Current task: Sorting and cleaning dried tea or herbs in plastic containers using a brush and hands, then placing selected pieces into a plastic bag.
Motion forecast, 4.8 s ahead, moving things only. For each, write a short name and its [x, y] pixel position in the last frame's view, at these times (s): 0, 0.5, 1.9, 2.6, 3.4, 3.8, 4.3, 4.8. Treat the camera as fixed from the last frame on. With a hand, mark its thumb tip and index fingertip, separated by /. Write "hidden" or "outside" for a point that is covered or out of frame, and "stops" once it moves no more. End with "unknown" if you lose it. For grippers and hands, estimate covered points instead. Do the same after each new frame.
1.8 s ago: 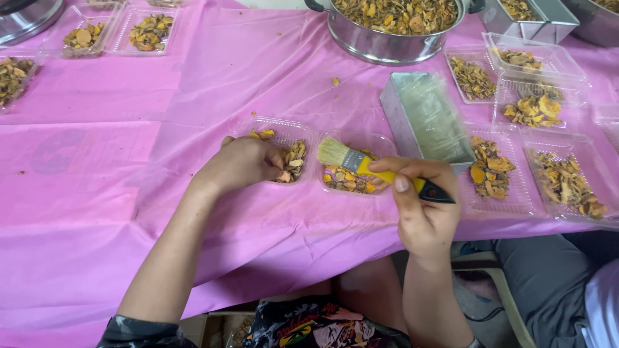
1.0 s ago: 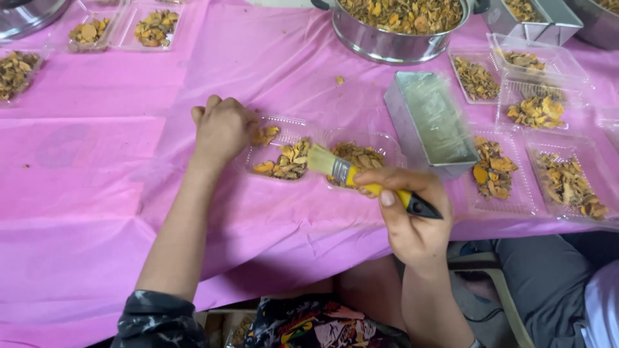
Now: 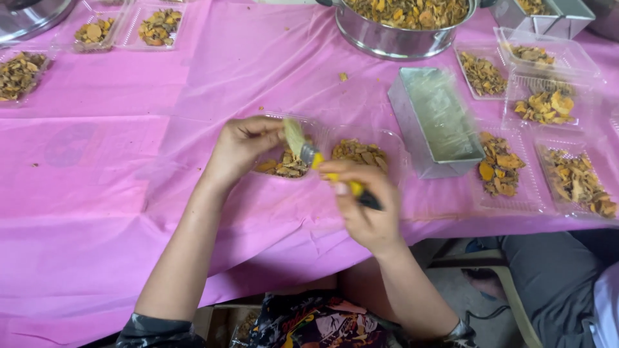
yellow-handled paintbrush: [331, 170] [380, 172] [365, 171] [395, 166] [393, 167] [342, 165] [337, 159] [383, 170]
pale dried herb slice: hidden hidden hidden hidden [297, 147] [290, 134] [286, 124] hidden
left hand: [289, 135]/[291, 127] [289, 147]/[284, 141] [262, 130]/[261, 127] [293, 161]/[292, 154] [300, 158]/[303, 148] [290, 136]/[291, 128] [282, 132]/[286, 119] [255, 137]/[255, 129]
right hand: [340, 181]/[344, 178] [399, 183]/[403, 178] [376, 178]/[378, 174] [412, 177]/[417, 173] [408, 174]/[414, 171] [365, 164]/[357, 161] [349, 160]/[336, 158] [402, 173]/[398, 169]

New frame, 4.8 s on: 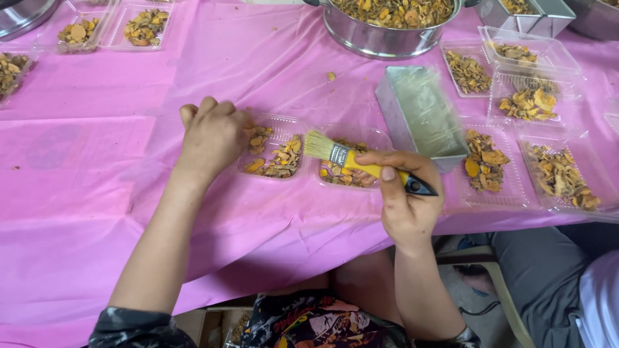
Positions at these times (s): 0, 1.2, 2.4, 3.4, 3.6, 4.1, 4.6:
yellow-handled paintbrush: [368, 164] [343, 166] [342, 157] [350, 161] [342, 162] [360, 168] [358, 165]
small tan dried herb slice: hidden hidden [283, 134] [293, 143] [279, 132] hidden hidden
left hand: [244, 136]/[244, 128] [259, 124]/[262, 121] [282, 139]/[285, 132] [290, 150]/[292, 146] [282, 134]/[289, 124] [275, 143]/[278, 136] [282, 150]/[281, 150]
right hand: [385, 167]/[382, 163] [354, 171]/[350, 165] [348, 168]/[343, 162] [358, 173]/[357, 167] [348, 173]/[343, 167] [381, 179]/[381, 174] [371, 174]/[371, 170]

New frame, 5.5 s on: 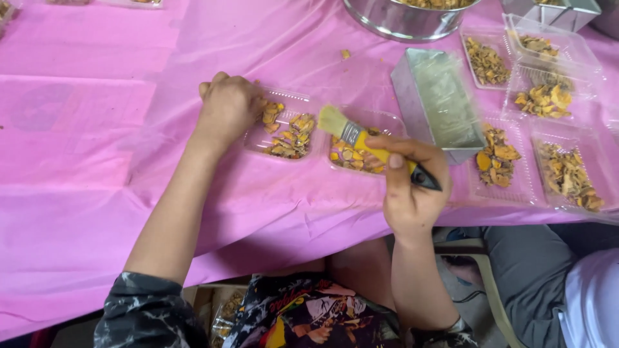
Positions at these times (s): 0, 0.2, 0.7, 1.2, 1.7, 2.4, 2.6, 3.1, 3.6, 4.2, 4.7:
yellow-handled paintbrush: [376, 147] [381, 156] [392, 150] [367, 138] [373, 147] [397, 160] [401, 160] [401, 160] [367, 136] [361, 140] [374, 135]
orange dried herb slice: hidden hidden hidden [301, 109] [286, 104] hidden hidden hidden hidden hidden hidden
left hand: [262, 103]/[263, 102] [291, 125]/[288, 118] [293, 130]/[290, 130] [301, 117]/[306, 108] [280, 111]/[282, 104] [294, 141]/[292, 137] [296, 141]/[294, 136] [304, 136]/[304, 132] [301, 125]/[306, 115] [294, 123]/[299, 118] [302, 122]/[304, 103]
right hand: [394, 155]/[390, 151] [402, 161]/[401, 159] [412, 153]/[412, 152] [368, 149]/[363, 144] [385, 148]/[379, 145] [421, 162]/[419, 160] [423, 162]/[422, 161] [422, 160]/[421, 160] [379, 148]/[379, 142] [370, 148]/[367, 144] [387, 146]/[384, 140]

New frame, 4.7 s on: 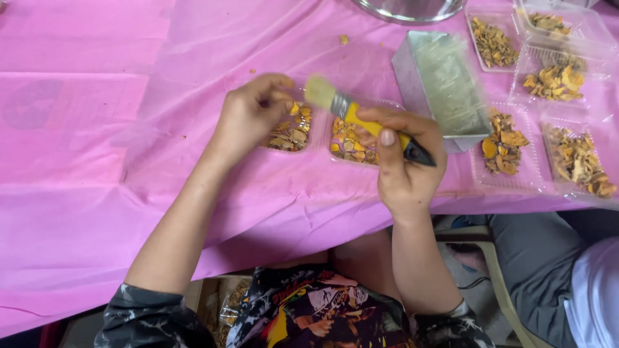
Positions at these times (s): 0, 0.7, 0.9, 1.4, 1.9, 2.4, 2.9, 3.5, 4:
yellow-handled paintbrush: [367, 121] [383, 139] [397, 141] [397, 142] [352, 139] [383, 143] [391, 148] [363, 140] [363, 123]
left hand: [295, 109]/[296, 89] [242, 92]/[259, 72] [271, 112]/[264, 108] [276, 132]/[279, 138] [294, 114]/[304, 105] [255, 95]/[261, 90] [279, 136]/[278, 131] [302, 108]/[307, 98] [300, 98]/[301, 93]
right hand: [381, 133]/[378, 126] [403, 146]/[398, 140] [419, 150]/[417, 142] [418, 148]/[418, 144] [373, 144]/[361, 144] [407, 147]/[402, 142] [415, 152]/[414, 148] [385, 148]/[384, 145] [381, 133]/[375, 130]

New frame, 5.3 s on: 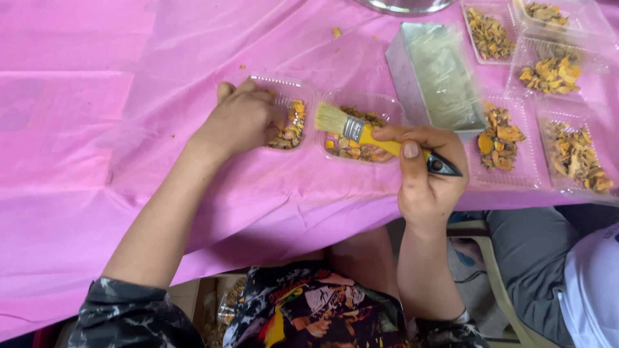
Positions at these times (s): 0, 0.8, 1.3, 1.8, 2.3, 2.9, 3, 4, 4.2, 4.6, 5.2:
yellow-handled paintbrush: [385, 140] [361, 129] [364, 121] [377, 138] [392, 140] [378, 138] [367, 138] [348, 135] [350, 133] [348, 139] [360, 130]
long tan dried herb slice: hidden [290, 121] [291, 101] [268, 93] [248, 86] stops
orange-tan dried herb slice: hidden hidden hidden hidden hidden [282, 120] [284, 119] [285, 90] [290, 92] [290, 98] [289, 104]
left hand: [275, 134]/[276, 130] [284, 121]/[284, 121] [281, 96]/[293, 98] [248, 85]/[241, 72] [281, 147]/[265, 143] [273, 127]/[277, 124] [277, 126]/[278, 120] [282, 102]/[284, 78] [285, 105]/[289, 88] [293, 110]/[292, 99] [285, 105]/[289, 96]
right hand: [412, 143]/[408, 141] [378, 138]/[374, 134] [374, 138]/[368, 128] [404, 144]/[398, 141] [421, 147]/[420, 143] [401, 141]/[396, 138] [389, 143]/[384, 140] [377, 146]/[375, 139] [377, 144]/[375, 137] [372, 143]/[369, 140] [370, 145]/[368, 138]

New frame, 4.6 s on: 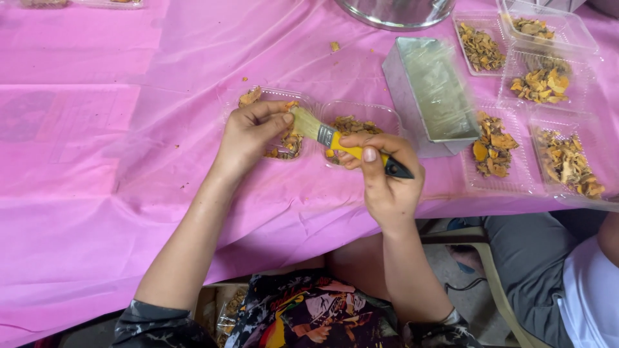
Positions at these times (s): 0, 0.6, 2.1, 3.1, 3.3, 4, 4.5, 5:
yellow-handled paintbrush: [348, 145] [360, 137] [399, 154] [363, 141] [359, 134] [329, 139] [357, 134] [342, 145]
round tan dried herb slice: hidden hidden hidden [294, 127] [291, 116] [282, 108] [276, 102] [283, 95]
left hand: [294, 118]/[293, 108] [287, 114]/[290, 105] [277, 150]/[270, 153] [295, 137]/[302, 117] [294, 132]/[302, 110] [281, 123]/[293, 101] [273, 111]/[282, 92] [285, 105]/[287, 84]
right hand: [371, 149]/[368, 146] [369, 150]/[367, 144] [423, 160]/[419, 156] [381, 143]/[376, 142] [379, 137]/[374, 135] [343, 146]/[337, 141] [364, 131]/[357, 126] [356, 149]/[350, 145]

